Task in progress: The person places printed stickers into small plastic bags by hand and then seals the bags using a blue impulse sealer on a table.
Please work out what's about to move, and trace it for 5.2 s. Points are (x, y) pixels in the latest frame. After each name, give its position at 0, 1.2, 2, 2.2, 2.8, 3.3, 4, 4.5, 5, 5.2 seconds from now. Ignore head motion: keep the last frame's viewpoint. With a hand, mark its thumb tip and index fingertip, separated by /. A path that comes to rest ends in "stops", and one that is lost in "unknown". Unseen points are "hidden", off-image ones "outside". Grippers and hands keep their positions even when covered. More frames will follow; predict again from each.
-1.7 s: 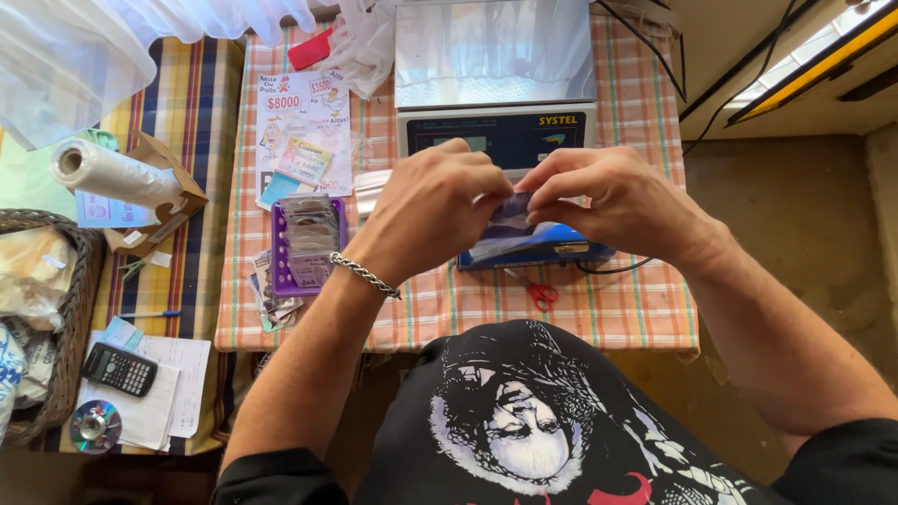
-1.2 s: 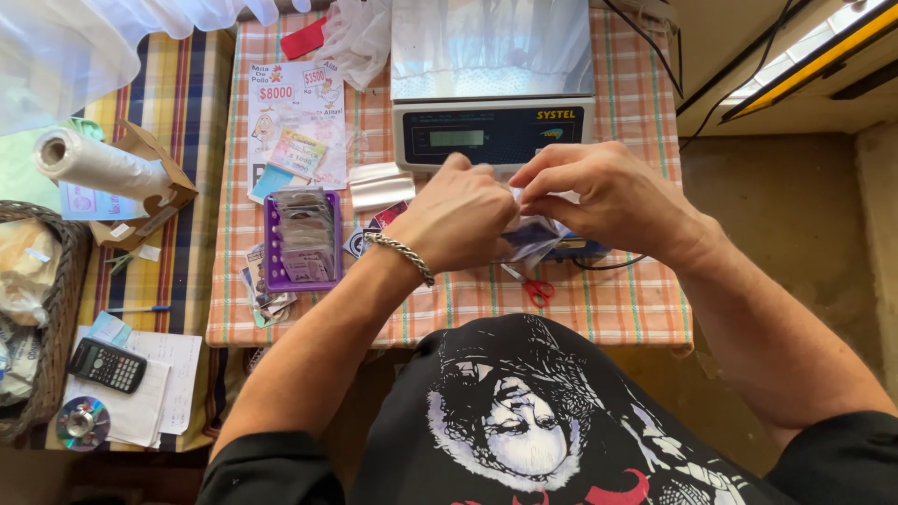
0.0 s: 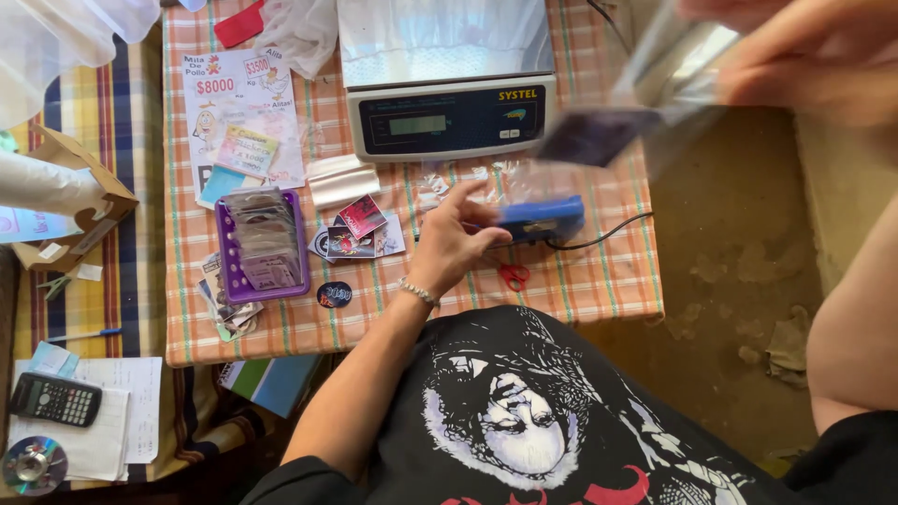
dark purple square sticker: (596, 136) (603, 186) (576, 234) (570, 244) (586, 261) (548, 219) (657, 174) (555, 206) (550, 214) (551, 197)
clear plastic bag: (652, 98) (659, 159) (645, 186) (637, 207) (578, 266) (542, 231) (619, 152) (524, 214) (524, 193) (529, 230)
left hand: (509, 239)/(490, 185) (573, 247)/(523, 122) (552, 253)/(539, 259) (547, 257)/(526, 259) (505, 234)/(500, 217) (539, 241)/(539, 247) (570, 219)/(571, 222) (558, 263)/(556, 275) (543, 239)/(534, 259) (541, 243)/(539, 254)
right hand: (729, 83)/(717, 67) (754, 147)/(741, 132) (693, 178)/(714, 176) (621, 260)/(624, 151) (629, 247)/(620, 253) (578, 256)/(568, 249) (610, 204)/(626, 212) (579, 227)/(567, 227) (557, 257)/(554, 257) (564, 241)/(558, 240)

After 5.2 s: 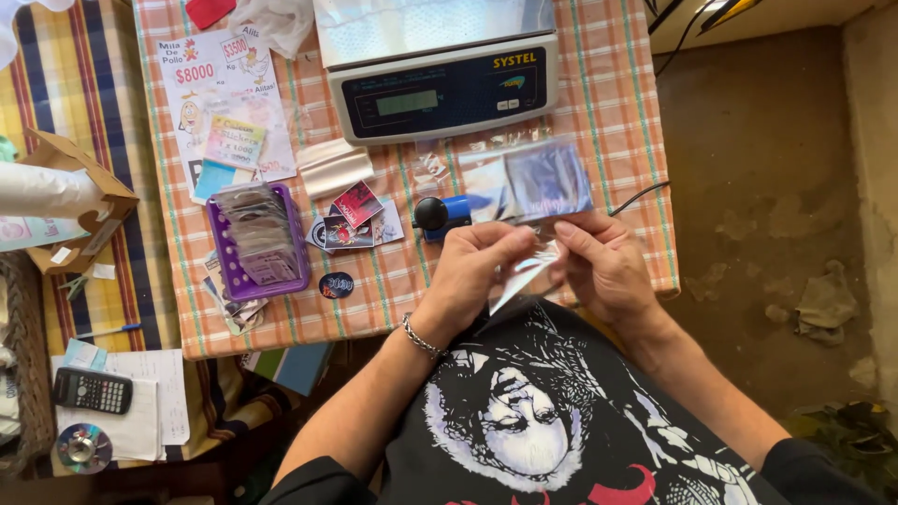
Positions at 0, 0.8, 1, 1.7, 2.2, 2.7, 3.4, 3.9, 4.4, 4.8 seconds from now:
dark purple square sticker: (544, 181) (553, 175) (537, 201) (532, 183) (526, 183) (522, 187) (542, 208) (514, 205) (418, 200) (329, 238)
clear plastic bag: (522, 217) (527, 242) (535, 274) (537, 269) (522, 251) (508, 242) (514, 232) (498, 237) (498, 212) (395, 171)
left hand: (533, 234)/(533, 244) (524, 231)/(528, 228) (524, 263)/(531, 260) (519, 243)/(521, 249) (513, 250)/(524, 250) (489, 217)/(491, 216) (508, 227)/(509, 230) (473, 200)/(452, 158) (402, 192)/(408, 193) (314, 245)/(315, 257)
right hand: (561, 227)/(554, 226) (559, 222)/(551, 217) (549, 216)/(545, 221) (552, 226)/(549, 225) (544, 224)/(539, 213) (543, 234)/(538, 228) (545, 220)/(540, 217) (517, 216)/(514, 206) (575, 216)/(572, 179) (461, 124)/(462, 90)

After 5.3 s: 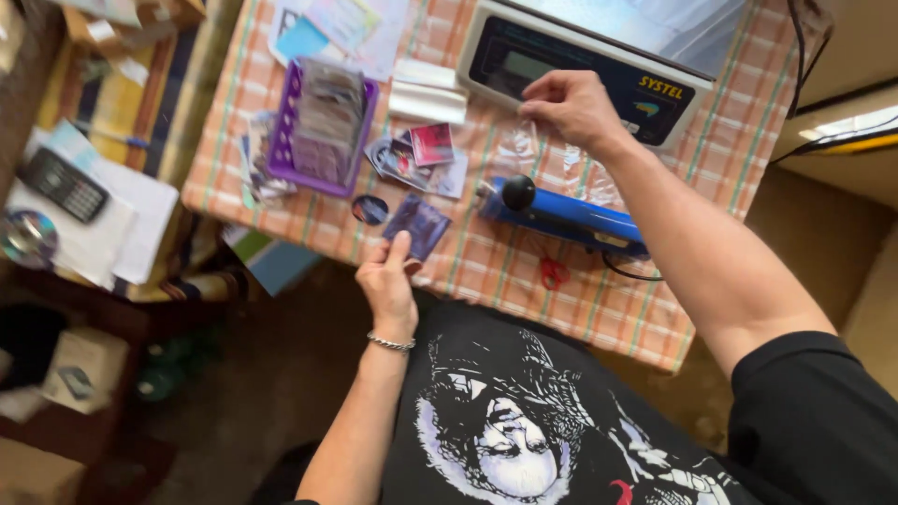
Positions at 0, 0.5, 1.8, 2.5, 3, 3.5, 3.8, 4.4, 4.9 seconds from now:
dark purple square sticker: (417, 229) (474, 251) (553, 235) (553, 243) (553, 240) (557, 236) (562, 261) (443, 342) (441, 323)
clear plastic bag: (474, 168) (528, 191) (571, 230) (565, 237) (568, 233) (576, 227) (586, 195) (586, 195) (622, 177)
left hand: (404, 236)/(406, 244) (463, 262)/(472, 278) (545, 241)/(546, 260) (546, 242)/(550, 258) (541, 241)/(543, 249) (534, 234)/(541, 242) (541, 271)/(549, 276) (433, 362)/(440, 360) (428, 344)/(434, 343)
right hand: (520, 111)/(523, 102) (574, 137)/(576, 111) (526, 191)/(519, 177) (513, 195)/(504, 189) (511, 189)/(505, 184) (512, 188)/(503, 182) (514, 186)/(505, 181) (535, 162)/(517, 154) (635, 153)/(633, 159)

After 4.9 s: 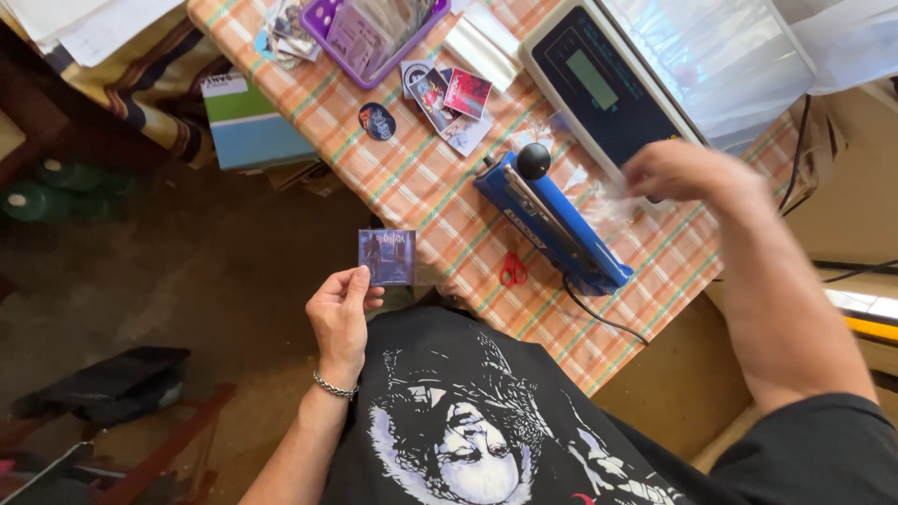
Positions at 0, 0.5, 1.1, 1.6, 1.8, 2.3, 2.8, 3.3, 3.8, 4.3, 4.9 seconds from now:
dark purple square sticker: (386, 257) (402, 235) (440, 246) (412, 228) (404, 186) (526, 220) (526, 224) (524, 227) (526, 226) (528, 229) (420, 283)
clear plastic bag: (610, 208) (505, 64) (440, 101) stops
left hand: (364, 268)/(369, 273) (377, 246)/(384, 251) (412, 252)/(415, 252) (400, 241)/(395, 257) (406, 204)/(408, 218) (518, 230)/(516, 245) (520, 235)/(508, 256) (520, 236)/(506, 257) (521, 236)/(513, 255) (526, 238)/(522, 255) (420, 298)/(425, 306)
right hand: (632, 190)/(627, 197) (534, 48)/outside (468, 248)/(467, 237) (496, 187)/(488, 177) (521, 136)/(521, 113) (535, 168)/(528, 145) (518, 165)/(511, 147) (516, 166)/(504, 154) (518, 163)/(511, 151) (517, 162)/(508, 153) (534, 148)/(525, 139)

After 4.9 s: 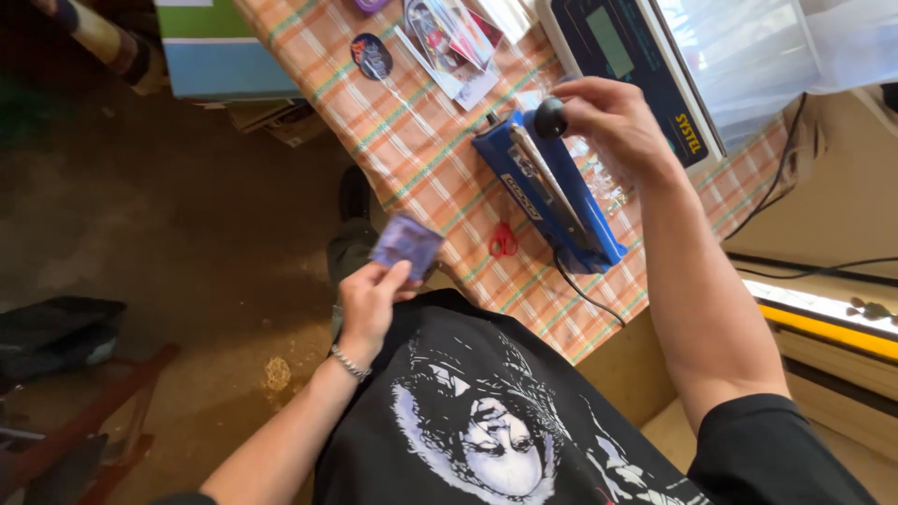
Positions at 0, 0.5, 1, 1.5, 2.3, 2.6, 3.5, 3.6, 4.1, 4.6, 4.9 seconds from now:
dark purple square sticker: (407, 248) (389, 195) outside outside stops
clear plastic bag: (443, 49) (443, 49) (443, 49) (443, 49) (426, 73) (470, 59) (584, 222) (583, 226) (589, 245) (590, 182) (568, 184)
left hand: (407, 264)/(411, 273) (388, 215)/(390, 230) (222, 34)/(212, 29) outside (410, 108)/(406, 101) (469, 63)/(462, 77) (537, 181)/(536, 188) (541, 189)/(535, 194) (573, 229)/(566, 225) (561, 158)/(560, 166) (552, 160)/(550, 163)
right hand: (556, 107)/(544, 98) (574, 143)/(576, 138) (648, 178)/(681, 155) (627, 231)/(649, 220) (500, 204)/(505, 187) (472, 162)/(505, 122) (639, 269)/(638, 261) (644, 276)/(643, 277) (594, 287)/(675, 234) (581, 178)/(646, 159) (586, 185)/(607, 174)

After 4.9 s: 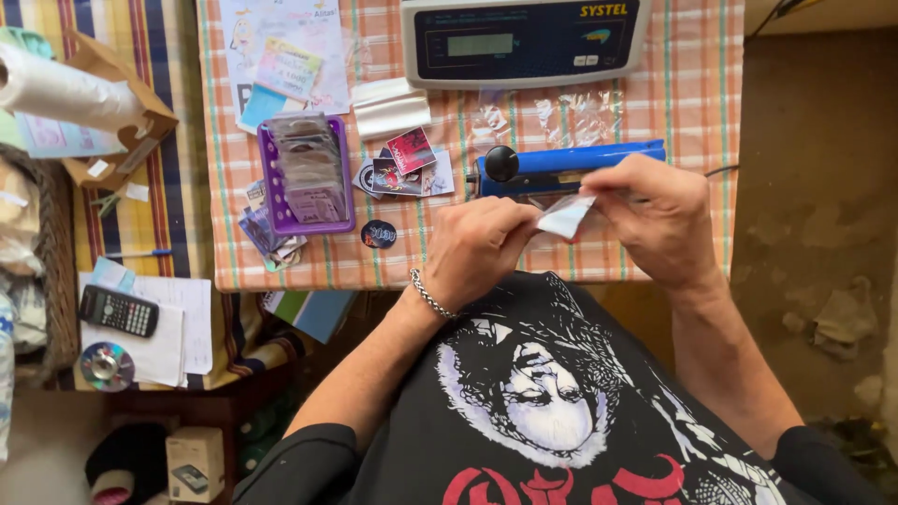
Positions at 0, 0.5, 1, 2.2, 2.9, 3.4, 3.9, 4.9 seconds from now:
clear plastic bag: (564, 215) (579, 222) (601, 241) (581, 262) (593, 276) (594, 235) (593, 232) (619, 192)
red square sticker: (410, 150) (410, 150) (412, 149) (555, 209) (581, 223) (574, 194) (564, 178) (636, 157)
left hand: (538, 217)/(539, 220) (549, 224)/(560, 219) (413, 148)/(403, 132) (529, 209)/(538, 220) (581, 223)/(568, 231) (556, 200)/(559, 204) (534, 195)/(549, 199) (656, 152)/(665, 122)
right hand: (577, 193)/(580, 180) (604, 213)/(618, 193) (656, 222)/(652, 193) (583, 216)/(585, 220) (609, 226)/(615, 232) (602, 195)/(603, 202) (590, 187)/(594, 199) (636, 197)/(636, 199)

